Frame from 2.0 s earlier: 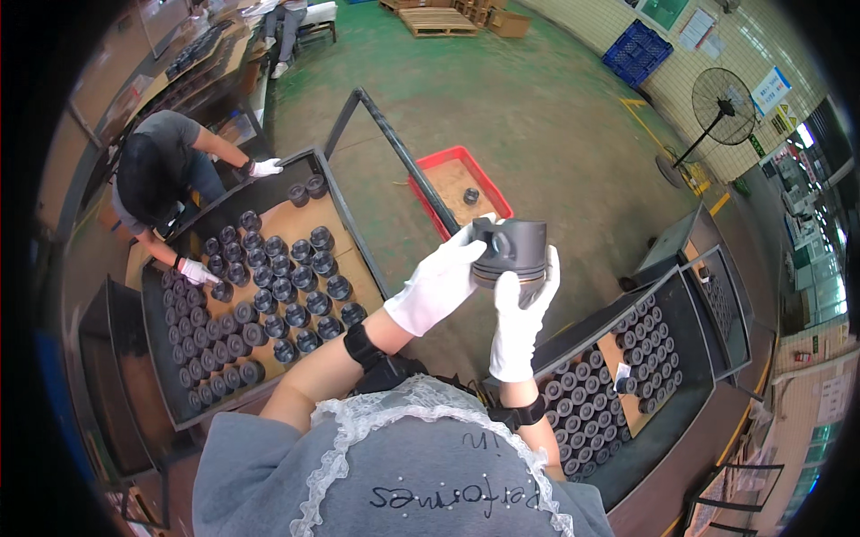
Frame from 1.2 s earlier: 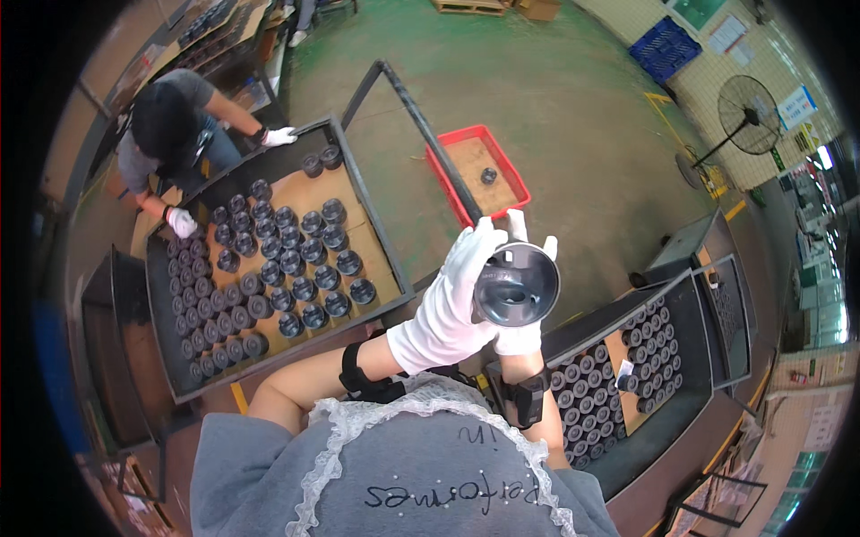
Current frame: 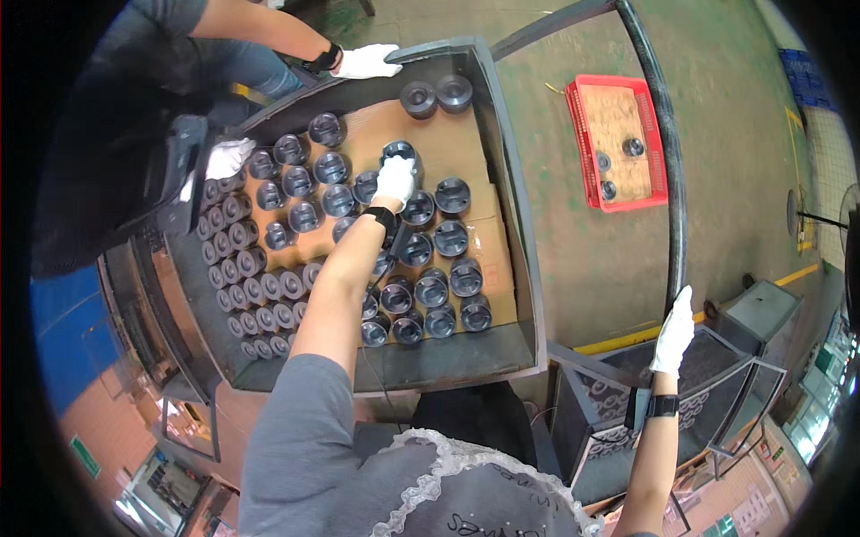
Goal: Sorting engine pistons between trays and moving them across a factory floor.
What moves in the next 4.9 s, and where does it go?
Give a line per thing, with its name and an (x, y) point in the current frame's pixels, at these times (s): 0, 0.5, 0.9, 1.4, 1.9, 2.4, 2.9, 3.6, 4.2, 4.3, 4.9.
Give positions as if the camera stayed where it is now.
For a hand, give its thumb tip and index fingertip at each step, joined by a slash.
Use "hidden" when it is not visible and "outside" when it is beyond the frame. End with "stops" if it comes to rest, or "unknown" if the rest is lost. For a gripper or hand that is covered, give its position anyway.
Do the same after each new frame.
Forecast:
dark grey engine piston: (418, 99) (418, 99) (418, 107) (589, 331) (675, 471) (669, 471) (657, 496) (671, 507) (650, 505) (652, 510) (661, 520)
left hand: (410, 170)/(411, 166) (427, 126)/(400, 103) (431, 115)/(396, 92) (584, 336)/(567, 275) (651, 493)/(658, 468) (654, 475)/(675, 457) (664, 471)/(664, 474) (656, 513)/(662, 506) (680, 458)/(679, 462) (681, 476)/(686, 468) (669, 518)/(677, 513)
right hand: (677, 301)/(683, 288) (688, 315)/(683, 308) (687, 309)/(673, 310) (678, 304)/(680, 285) (681, 472)/(685, 454) (680, 472)/(680, 464) (679, 490)/(674, 488) (685, 501)/(679, 483) (621, 516)/(691, 514) (623, 515)/(688, 515) (670, 506)/(650, 507)

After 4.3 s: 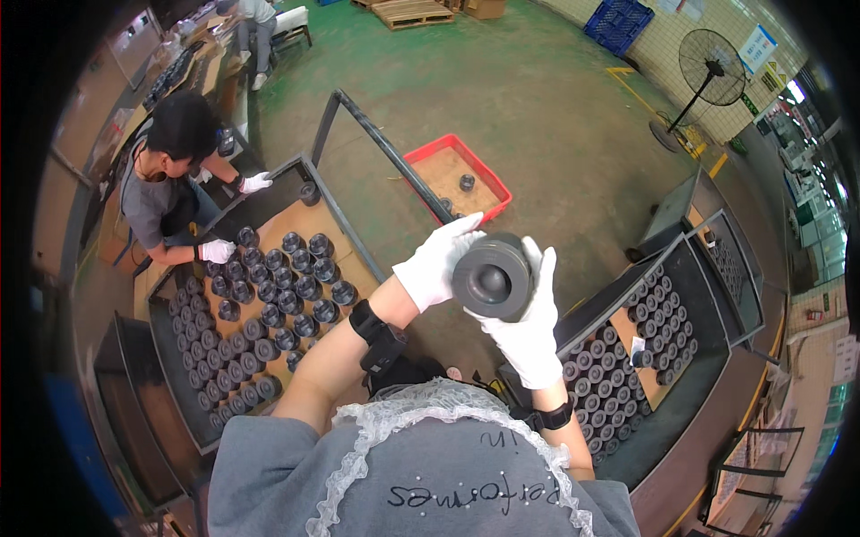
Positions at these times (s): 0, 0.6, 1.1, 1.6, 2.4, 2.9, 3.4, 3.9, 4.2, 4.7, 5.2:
dark grey engine piston: (494, 278) (502, 269) (493, 264) (491, 258) (508, 287) (357, 247) (300, 218) (308, 226) stops
dark grey engine piston: (310, 193) (310, 193) (310, 193) (310, 193) (310, 193) (310, 193) (310, 193) (310, 193) (309, 193) (302, 185) (430, 223)
left hand: (476, 227)/(490, 228) (478, 240)/(493, 237) (465, 243)/(496, 226) (463, 236)/(495, 217) (500, 305)/(484, 245) (372, 266)/(362, 253) (314, 223)/(314, 227) (318, 212)/(307, 212) (320, 200)/(300, 198) (320, 198)/(288, 185) (424, 214)/(414, 203)
right hand: (473, 310)/(544, 246) (534, 274)/(476, 269) (466, 290)/(548, 249) (459, 290)/(543, 247) (545, 249)/(504, 227) (398, 226)/(398, 221) (439, 196)/(450, 203) (464, 209)/(469, 218) (465, 208)/(467, 217) (437, 197)/(449, 205) (461, 249)/(458, 230)

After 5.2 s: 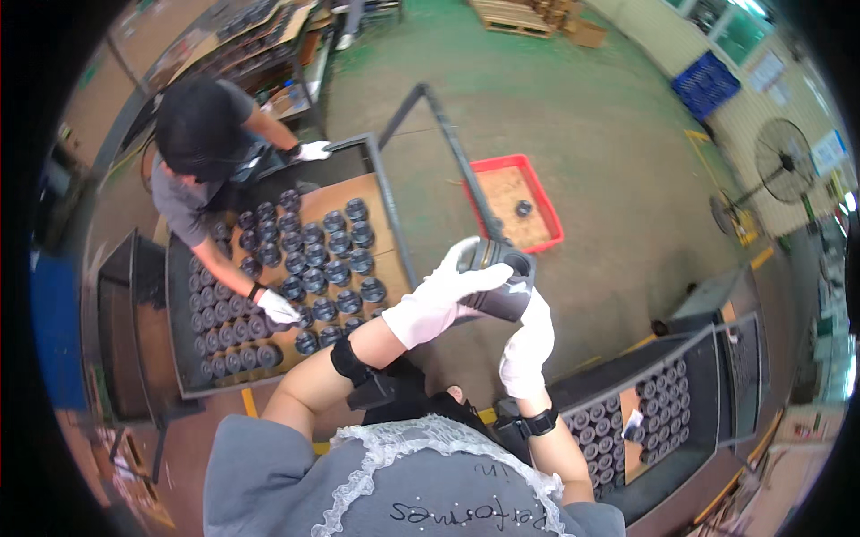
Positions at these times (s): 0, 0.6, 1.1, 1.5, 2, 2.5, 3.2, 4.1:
dark grey engine piston: (499, 281) (594, 388) (565, 371) (454, 407) (249, 467) (189, 489) (147, 443) (119, 434)
left hand: (496, 271)/(485, 247) (574, 387)/(564, 319) (495, 332)/(494, 321) (383, 406)/(380, 401) (258, 501)/(262, 498) (261, 534)/(269, 536) (169, 491)/(178, 492) (154, 478)/(158, 482)
right hand: (518, 312)/(521, 289) (615, 362)/(597, 356) (576, 353)/(562, 349) (459, 396)/(458, 381) (275, 467)/(269, 449) (214, 489)/(200, 475) (168, 448)/(165, 447) (136, 437)/(134, 434)

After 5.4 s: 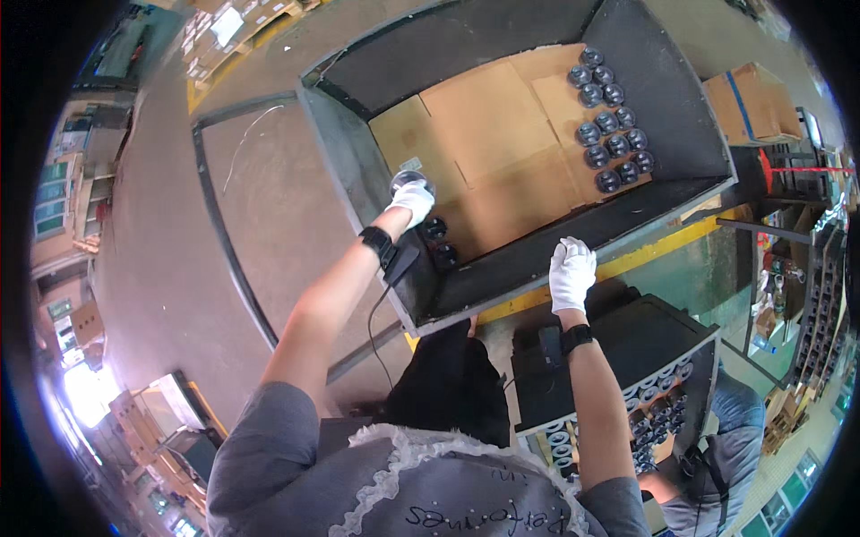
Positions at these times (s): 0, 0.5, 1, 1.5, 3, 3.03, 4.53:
dark grey engine piston: (411, 187) (412, 204) (413, 201) (415, 240) hidden hidden hidden
left hand: (431, 193)/(428, 192) (418, 207)/(414, 209) (427, 216)/(422, 210) (450, 306)/(451, 290) (301, 258)/(307, 256) (303, 256)/(308, 254) (257, 398)/(263, 398)
right hand: (561, 248)/(565, 244) (550, 254)/(551, 244) (550, 253)/(549, 242) (528, 312)/(541, 300) (321, 291)/(332, 275) (318, 289)/(330, 273) (191, 196)/(202, 184)

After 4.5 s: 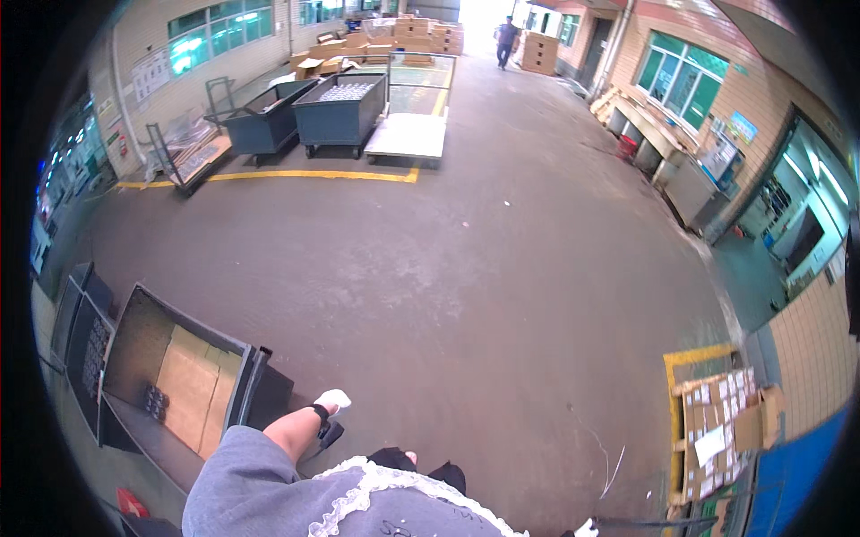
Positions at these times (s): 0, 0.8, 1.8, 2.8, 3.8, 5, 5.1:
left hand: (354, 405)/(351, 404) (383, 332)/(380, 339) (449, 194)/(446, 199) (450, 135)/(447, 140) (443, 119)/(443, 124) (493, 152)/(494, 157) (499, 154)/(500, 159)
right hand: (594, 520)/(594, 524) (544, 325)/(550, 326) (550, 221)/(552, 223) (536, 158)/(537, 160) (462, 73)/(461, 69) (425, 88)/(420, 86) (418, 94)/(413, 93)

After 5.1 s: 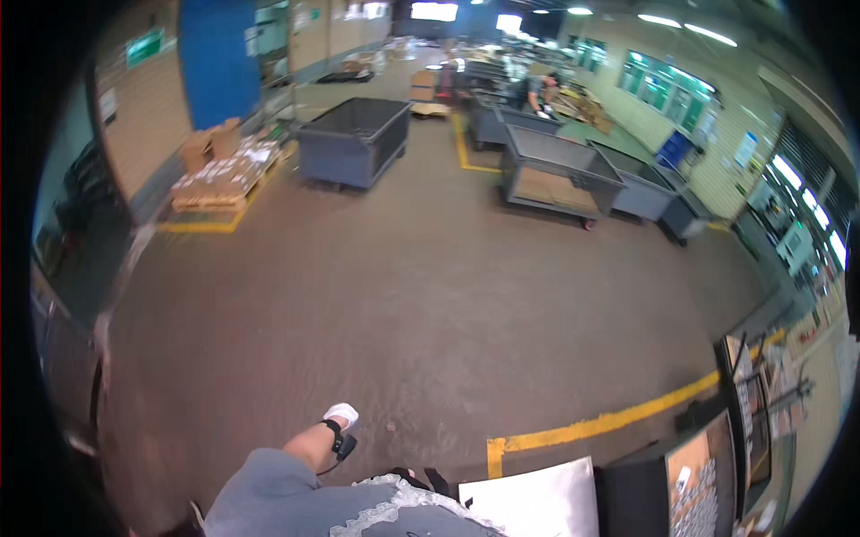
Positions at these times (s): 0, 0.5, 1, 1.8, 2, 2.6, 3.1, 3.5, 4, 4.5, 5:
grey metal bin cart with cardboard lining: (355, 141) (355, 141) (355, 141) (355, 141) (355, 141) (355, 141) (360, 138) (360, 139) (354, 137) (360, 136) (376, 127)
left hand: (351, 419)/(350, 419) (349, 442)/(345, 445) (356, 413)/(355, 415) (298, 277)/(297, 280) (287, 271)/(289, 275) (245, 226)/(244, 229) (282, 136)/(283, 149) (281, 135)/(284, 137) (274, 128)/(276, 129) (281, 122)/(283, 123) (302, 110)/(303, 112)
right hand: (588, 522)/(601, 521) (558, 415)/(564, 411) (497, 273)/(502, 257) (440, 265)/(443, 270) (409, 217)/(412, 216) (356, 151)/(359, 143) (357, 154)/(358, 155) (354, 162)/(358, 163) (321, 154)/(326, 158) (318, 150)/(322, 154) (344, 128)/(346, 130)

